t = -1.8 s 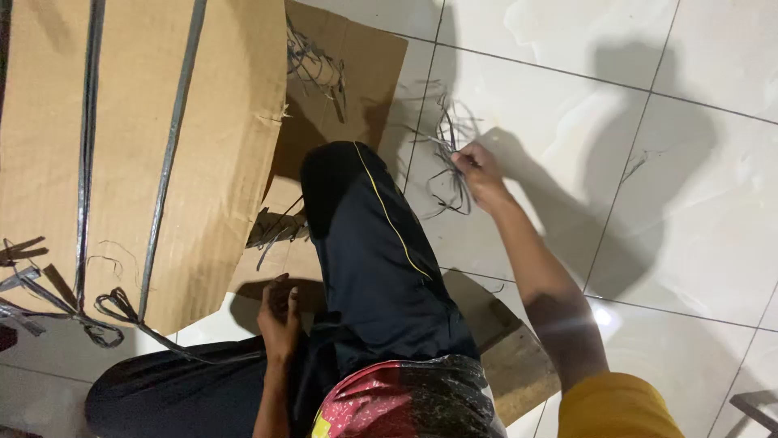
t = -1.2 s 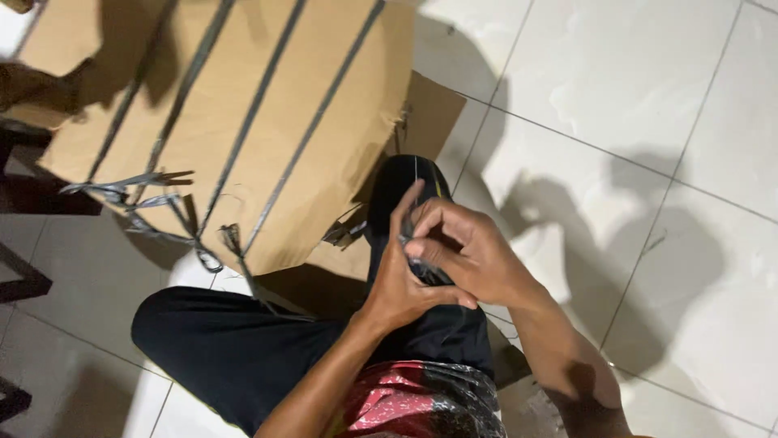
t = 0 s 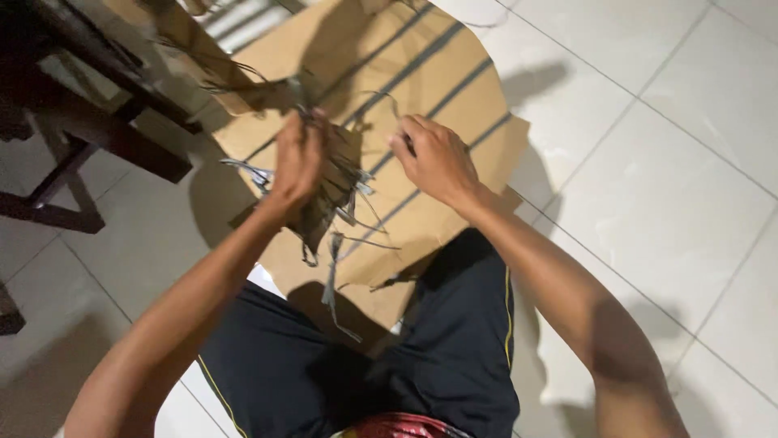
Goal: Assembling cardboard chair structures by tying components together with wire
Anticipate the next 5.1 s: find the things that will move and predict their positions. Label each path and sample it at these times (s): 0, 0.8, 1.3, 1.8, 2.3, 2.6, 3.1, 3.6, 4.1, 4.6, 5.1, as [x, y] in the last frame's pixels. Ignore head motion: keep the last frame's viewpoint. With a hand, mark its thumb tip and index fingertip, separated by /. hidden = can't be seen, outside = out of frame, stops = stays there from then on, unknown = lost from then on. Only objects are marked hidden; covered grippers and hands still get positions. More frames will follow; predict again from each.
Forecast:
bundle of gray tying strings: [314, 134] [356, 165] [350, 241] [411, 355] [495, 211] [535, 172] [556, 173] [639, 180] [658, 100] [505, 104] [530, 84]
left hand: [320, 118]/[328, 130] [353, 159]/[356, 156] [370, 266]/[379, 286] [430, 424]/[431, 332] [466, 304]/[513, 321] [526, 179]/[532, 214] [500, 134]/[578, 179] [544, 182]/[587, 187] [611, 94]/[606, 131] outside/[537, 63] outside/[506, 17]
right hand: [395, 141]/[405, 147] [399, 148]/[412, 160] [300, 240]/[356, 174] [414, 333]/[387, 350] [504, 209]/[493, 193] [552, 181]/[504, 178] [584, 201]/[534, 133] outside/[638, 79] outside/[615, 32] [627, 49]/[549, 65] [584, 88]/[540, 103]

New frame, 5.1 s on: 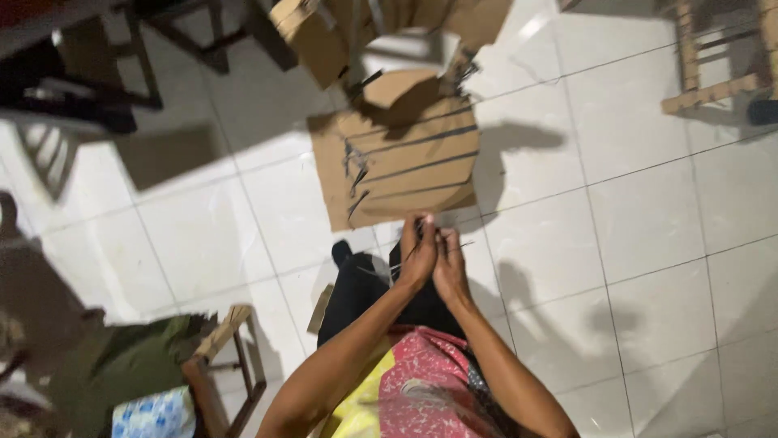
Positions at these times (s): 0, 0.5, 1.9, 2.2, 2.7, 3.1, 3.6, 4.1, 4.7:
bundle of gray tying strings: [428, 234] [424, 246] [431, 249] [411, 279] [400, 269] [406, 274] [400, 278] stops
small low wooden stool: [322, 310] hidden [370, 308] [357, 315] hidden hidden hidden hidden hidden
left hand: [428, 218]/[431, 219] [412, 232]/[428, 235] [362, 274]/[357, 272] [356, 295]/[365, 287] [353, 272]/[359, 261] [346, 267]/[350, 259] [349, 271]/[352, 261] [348, 276]/[350, 268] [344, 280]/[347, 272]
right hand: [441, 240]/[434, 235] [412, 250]/[418, 238] [430, 245]/[428, 252] [412, 288]/[409, 278] [412, 275]/[405, 263] [418, 278]/[414, 271] [411, 280]/[408, 274] [409, 280]/[404, 271] [409, 280]/[402, 269]

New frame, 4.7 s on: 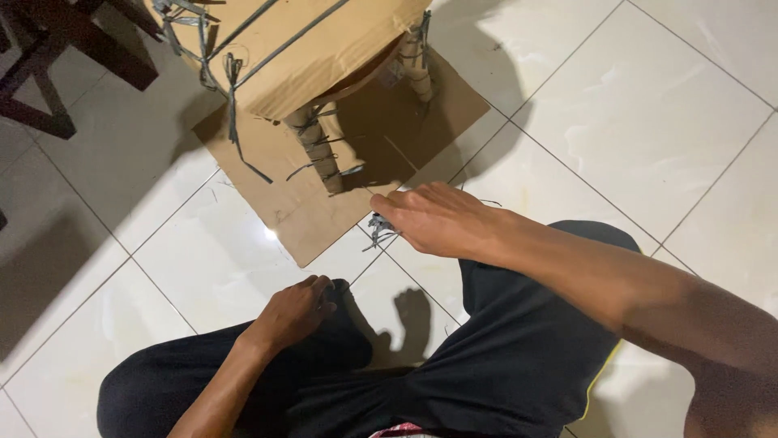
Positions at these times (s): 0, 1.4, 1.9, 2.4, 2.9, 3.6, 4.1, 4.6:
bundle of gray tying strings: [382, 226] [333, 269] [276, 271] [210, 273] [168, 167] [323, 37] [404, 103] [446, 138]
left hand: [325, 307]/[325, 293] [395, 295]/[381, 265] [288, 257]/[337, 227] [224, 253]/[273, 259] [218, 146]/[227, 187] [325, 23]/[313, 27] [468, 121]/[476, 123] [459, 139]/[457, 150]
right hand: [407, 217]/[384, 206] [351, 257]/[346, 241] [322, 264]/[322, 244] [319, 341]/[281, 256] [404, 292]/[386, 262] outside outside outside

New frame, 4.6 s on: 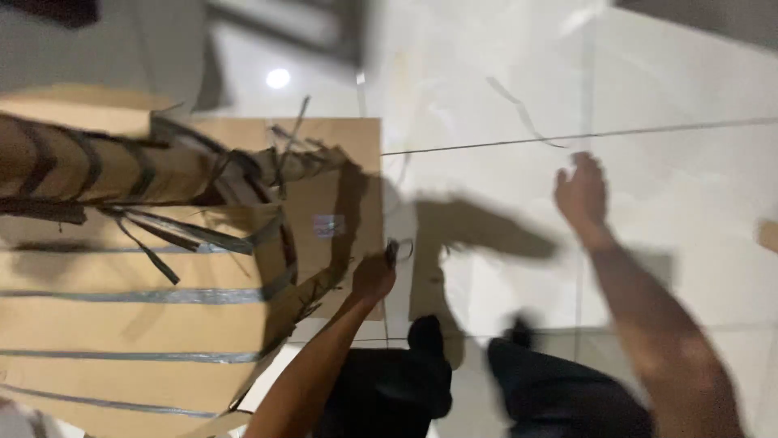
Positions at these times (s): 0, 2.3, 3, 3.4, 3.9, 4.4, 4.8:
bundle of gray tying strings: [396, 252] [359, 152] stops
single gray string strand: [525, 116] [345, 77] [327, 78] [330, 89] [329, 90] [334, 90] [327, 86]
left hand: [397, 269]/[391, 269] [335, 116]/[333, 116] [344, 107]/[340, 107] [338, 99]/[329, 101] [327, 94]/[325, 97] [330, 107]/[335, 107] [324, 103]/[322, 110]
right hand: [567, 167]/[578, 155] [340, 66]/[340, 65] [315, 73]/[310, 70] [338, 99]/[323, 95] [343, 87]/[335, 86] [332, 82]/[329, 81] [323, 67]/[328, 66]

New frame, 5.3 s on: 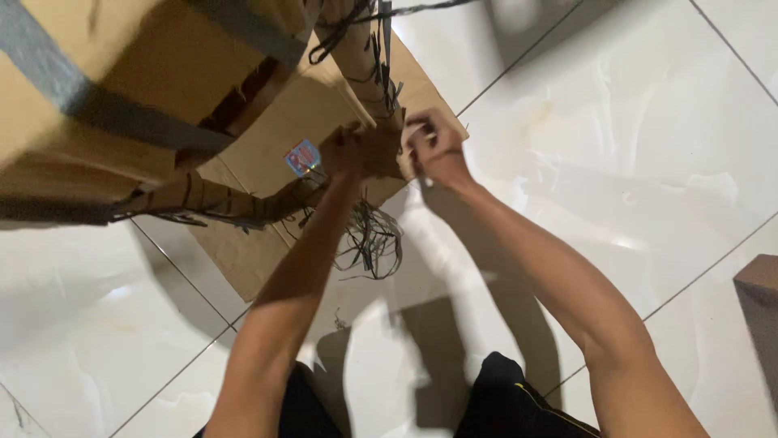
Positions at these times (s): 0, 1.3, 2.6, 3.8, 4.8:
single gray string strand: [399, 131] [380, 118] [391, 139] [390, 139] [397, 129]
left hand: [354, 129]/[361, 128] [334, 128]/[338, 126] [383, 177]/[383, 175] [380, 140]/[379, 148] [360, 135]/[374, 123]
right hand: [410, 128]/[405, 122] [393, 110]/[395, 121] [396, 139]/[390, 138] [400, 140]/[396, 144] [424, 111]/[423, 118]

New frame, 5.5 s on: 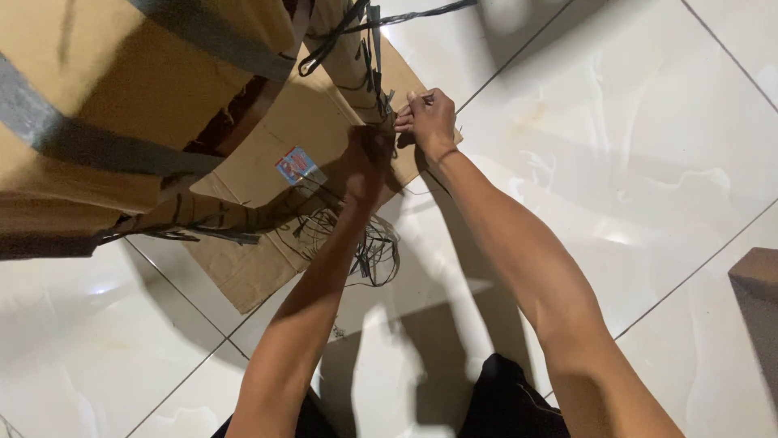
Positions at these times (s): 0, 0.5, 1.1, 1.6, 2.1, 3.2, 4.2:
single gray string strand: [394, 125] [387, 139] [382, 135] [383, 140] [383, 141] [387, 129] [383, 140]
left hand: [380, 141]/[378, 133] [388, 136]/[376, 146] [377, 141]/[372, 144] [383, 126]/[376, 133] [379, 128]/[375, 135] [365, 129]/[367, 132] [361, 137]/[352, 137]
right hand: [414, 89]/[418, 95] [417, 113]/[416, 88] [381, 132]/[385, 134] [384, 146]/[379, 155] [385, 136]/[385, 138] [388, 124]/[383, 123] [394, 123]/[389, 127]

